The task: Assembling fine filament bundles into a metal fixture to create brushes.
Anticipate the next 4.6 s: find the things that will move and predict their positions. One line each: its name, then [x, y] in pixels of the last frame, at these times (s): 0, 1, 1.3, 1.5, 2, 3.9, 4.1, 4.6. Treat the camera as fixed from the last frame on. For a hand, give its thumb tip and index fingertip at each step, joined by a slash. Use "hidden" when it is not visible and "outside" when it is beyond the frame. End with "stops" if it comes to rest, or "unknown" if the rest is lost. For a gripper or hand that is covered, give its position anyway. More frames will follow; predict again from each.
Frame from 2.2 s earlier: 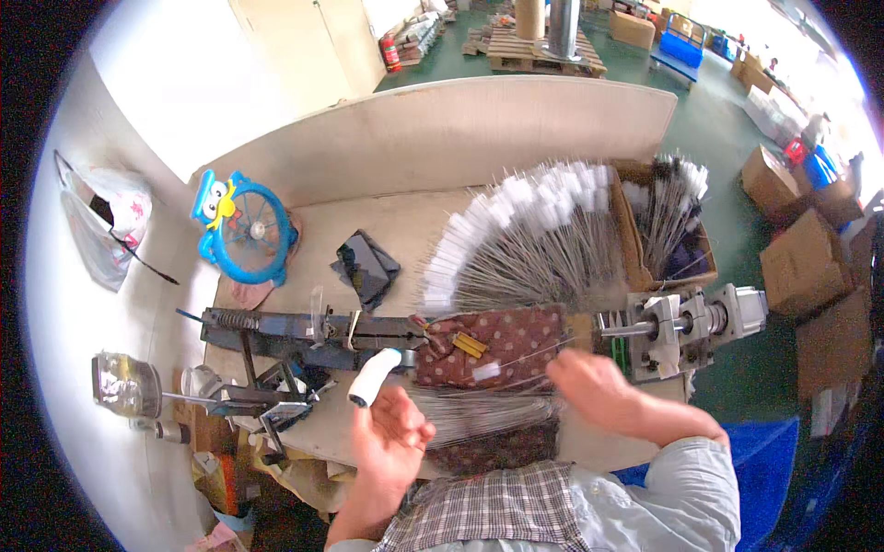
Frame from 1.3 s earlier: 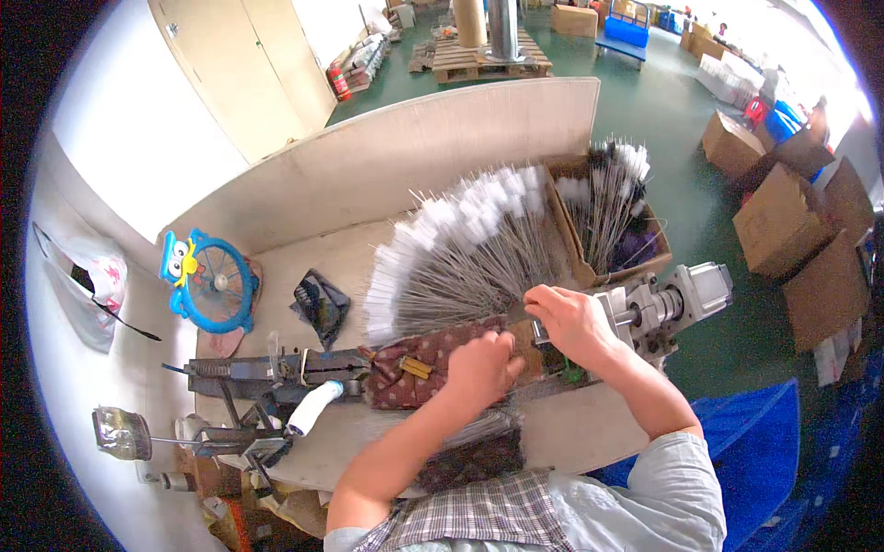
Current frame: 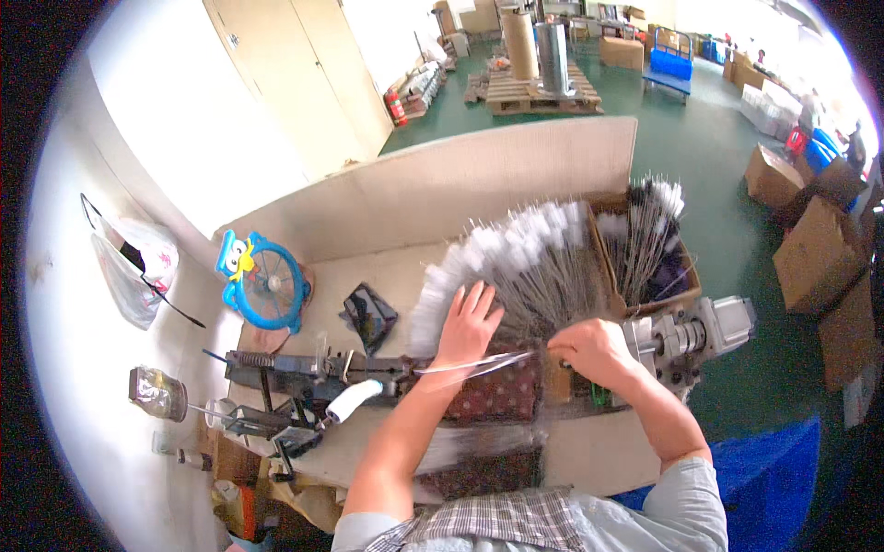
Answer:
white clamp lever handle: [354, 399] [422, 405] [422, 403] [418, 395] stops
small brass comb tool: hidden hidden hidden [454, 378] [467, 395] [451, 361] [452, 372] [449, 372]
wire brush stem: [477, 363] [494, 366] [523, 363] stops
white filament bundle: hidden hidden hidden hidden [339, 415] [435, 368] stops
left hand: [493, 321]/[497, 309] [437, 399]/[435, 415] [430, 393]/[438, 399] [450, 401]/[441, 405] [345, 417]/[354, 421] [432, 373]/[444, 378] [427, 372]/[450, 377] [422, 375]/[434, 376]
right hand: [554, 351]/[554, 348] [426, 373]/[432, 371] [447, 379]/[441, 370] [464, 401]/[459, 391] [472, 399]/[464, 387] [443, 364]/[446, 355] [442, 365]/[446, 359] [439, 375]/[438, 359]

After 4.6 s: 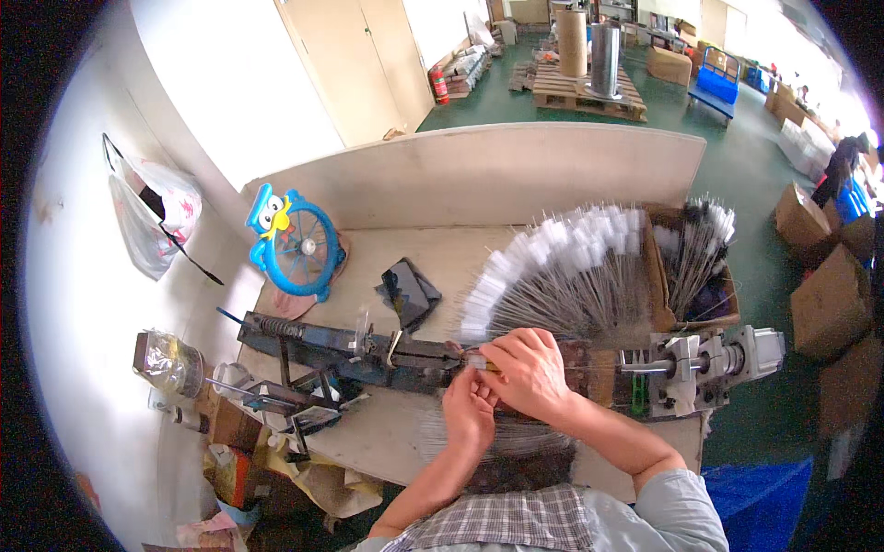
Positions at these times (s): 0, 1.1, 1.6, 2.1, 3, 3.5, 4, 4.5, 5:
white clamp lever handle: [469, 397] [469, 397] [469, 397] [469, 397] [469, 397] [469, 397] [469, 397] [469, 397] [437, 391]
white filament bundle: [475, 362] [467, 366] [469, 366] [471, 367] [476, 370] [497, 366] stops
left hand: [462, 367]/[474, 370] [466, 367]/[475, 369] [479, 369]/[476, 376] [480, 372]/[478, 373] [445, 369]/[474, 360] [465, 390]/[474, 376] [267, 436]/[278, 437] [378, 426]/[386, 424] [420, 370]/[448, 381]
right hand: [486, 371]/[487, 354] [490, 378]/[484, 362] [497, 377]/[490, 359] [498, 378]/[496, 357] [518, 378]/[518, 370] [537, 408]/[539, 401] [538, 427]/[545, 423] [569, 411]/[567, 410] [571, 420]/[565, 410]

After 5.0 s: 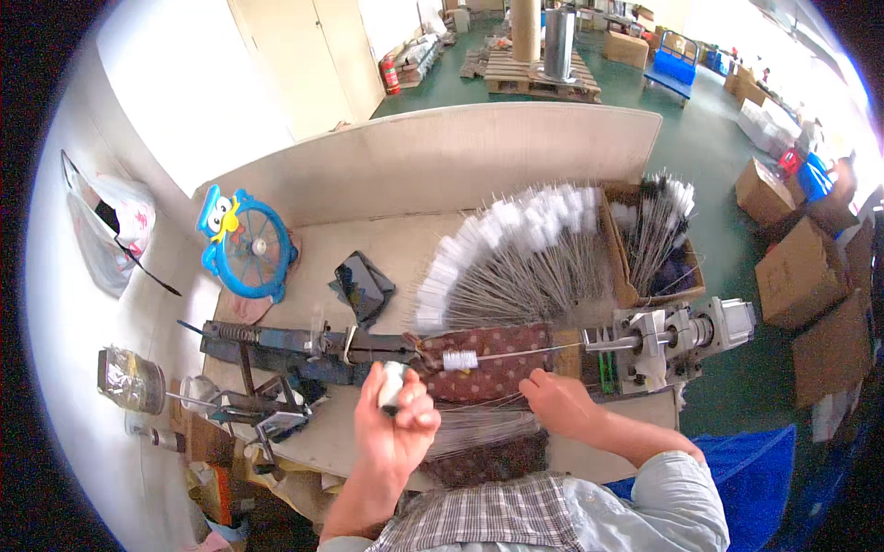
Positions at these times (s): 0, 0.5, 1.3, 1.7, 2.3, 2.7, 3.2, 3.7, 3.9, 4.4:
white clamp lever handle: [392, 386] [379, 388] [379, 388] [376, 393] [431, 393] [415, 387] [412, 389] [412, 389] [412, 389] hidden
small brass comb tool: [431, 362] [431, 362] hidden hidden [446, 358] [440, 375] [455, 386] [471, 351] [480, 348] [445, 339]
wire brush stem: [510, 355] [551, 359] hidden hidden hidden hidden hidden hidden hidden hidden
wire brush stem: [477, 404] [519, 287] [427, 360] [511, 349] [504, 348] stops
white filament bundle: hidden hidden hidden hidden hidden hidden [315, 407] [399, 397] [460, 354] [430, 351]
left hand: [374, 365]/[403, 374] [542, 397]/[543, 383] [434, 420]/[430, 407] [375, 393]/[393, 388] [432, 379]/[436, 379] [444, 399]/[427, 390] [306, 413]/[315, 414] [395, 405]/[404, 407] [458, 365]/[467, 365] [429, 360]/[438, 360]
right hand: [538, 403]/[531, 393] [603, 321]/[586, 310] [448, 368]/[457, 361] [422, 357]/[425, 352] [469, 374]/[461, 365] [467, 383]/[459, 376] [478, 382]/[465, 371] [494, 353]/[489, 338] [498, 353]/[492, 337] [460, 339]/[464, 334]

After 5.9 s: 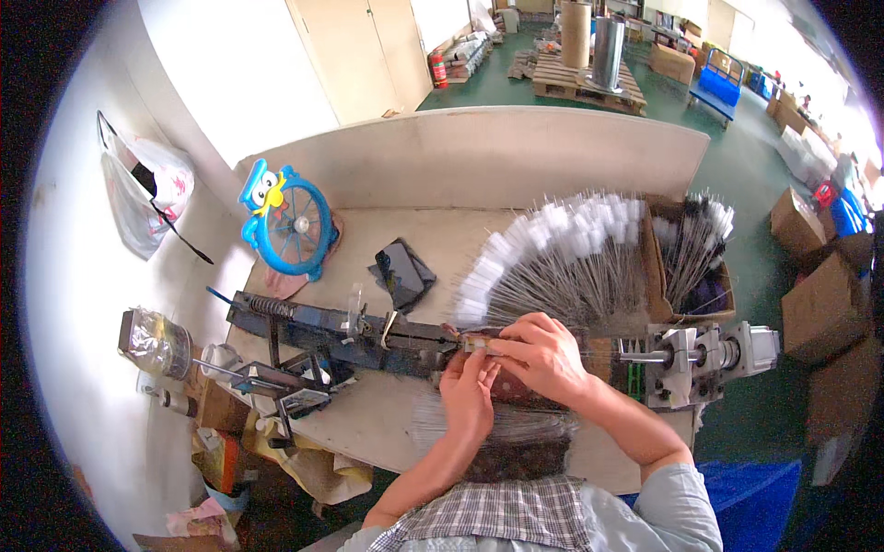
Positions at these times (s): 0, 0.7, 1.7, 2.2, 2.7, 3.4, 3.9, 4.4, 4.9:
white clamp lever handle: [462, 382] [462, 382] [462, 382] [462, 382] [462, 382] [462, 382] [437, 375] [477, 382] [477, 382]
wire brush stem: hidden hidden hidden hidden hidden hidden [512, 413] [561, 313] [552, 348]
white filament bundle: [474, 345] [461, 347] [469, 346] [492, 351] [513, 349] [513, 349] [513, 349] [513, 349] hidden
left hand: [476, 353]/[477, 349] [463, 353]/[474, 350] [467, 353]/[478, 348] [438, 355]/[476, 345] [335, 406]/[345, 408] [385, 412]/[393, 405] [415, 376]/[448, 387] [578, 454]/[582, 448] [544, 326]/[546, 322]
right hand: [503, 362]/[496, 346] [485, 362]/[478, 343] [498, 363]/[495, 344] [521, 368]/[518, 358] [557, 420]/[555, 413] [567, 414]/[565, 409] [576, 413]/[569, 400] [634, 341]/[624, 333] [598, 353]/[600, 348]

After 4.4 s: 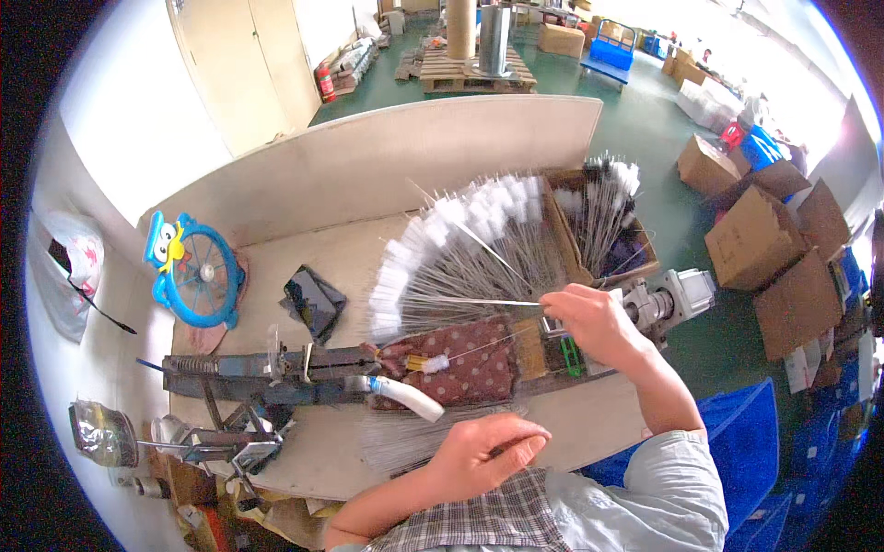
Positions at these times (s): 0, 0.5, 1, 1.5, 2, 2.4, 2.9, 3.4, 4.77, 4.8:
white clamp lever handle: [407, 397] [407, 397] [387, 393] [380, 408] [409, 398] [405, 397] [400, 397] [400, 397] hidden hidden
small brass comb tool: [416, 363] [416, 363] hidden hidden hidden hidden [427, 376] [443, 392] [402, 341] [402, 344]
wire brush stem: [483, 301] [484, 336] [483, 347] [488, 340] [484, 343] [493, 335] stops
white filament bundle: hidden hidden hidden hidden hidden hidden hidden [297, 423] [403, 353] [404, 354]
left hand: [535, 440]/[537, 432] [468, 318]/[468, 314] [400, 394]/[424, 404] [370, 399]/[366, 402] [400, 385]/[410, 397] [414, 389]/[413, 388] [384, 396]/[376, 391] [286, 434]/[294, 433] [403, 363]/[415, 366] [404, 362]/[416, 366]
right hand: [562, 315]/[550, 308] [528, 333]/[529, 328] [400, 364]/[407, 360] [394, 361]/[396, 357] [391, 362]/[394, 356] [429, 375]/[425, 373] [446, 379]/[440, 371] [455, 386]/[447, 377] [423, 344]/[422, 336] [417, 345]/[417, 338]

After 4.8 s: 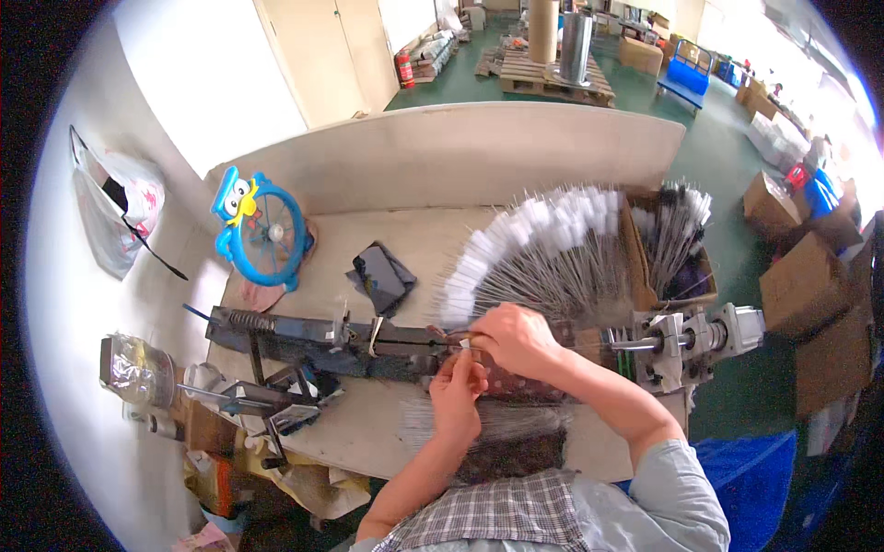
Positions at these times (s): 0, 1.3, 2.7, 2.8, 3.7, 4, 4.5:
small brass comb tool: [467, 335] [479, 349] hidden hidden hidden [478, 355] [478, 355]
left hand: [464, 353]/[474, 358] [467, 357]/[469, 355] [461, 356]/[462, 354] [461, 357]/[462, 353] [421, 362]/[460, 350] [461, 361]/[475, 353] [252, 450]/[269, 450]
right hand: [480, 339]/[481, 332] [490, 359]/[483, 343] [479, 361]/[476, 343] [480, 362]/[477, 343] [515, 369]/[510, 361] [529, 381]/[528, 369] [539, 411]/[542, 405]

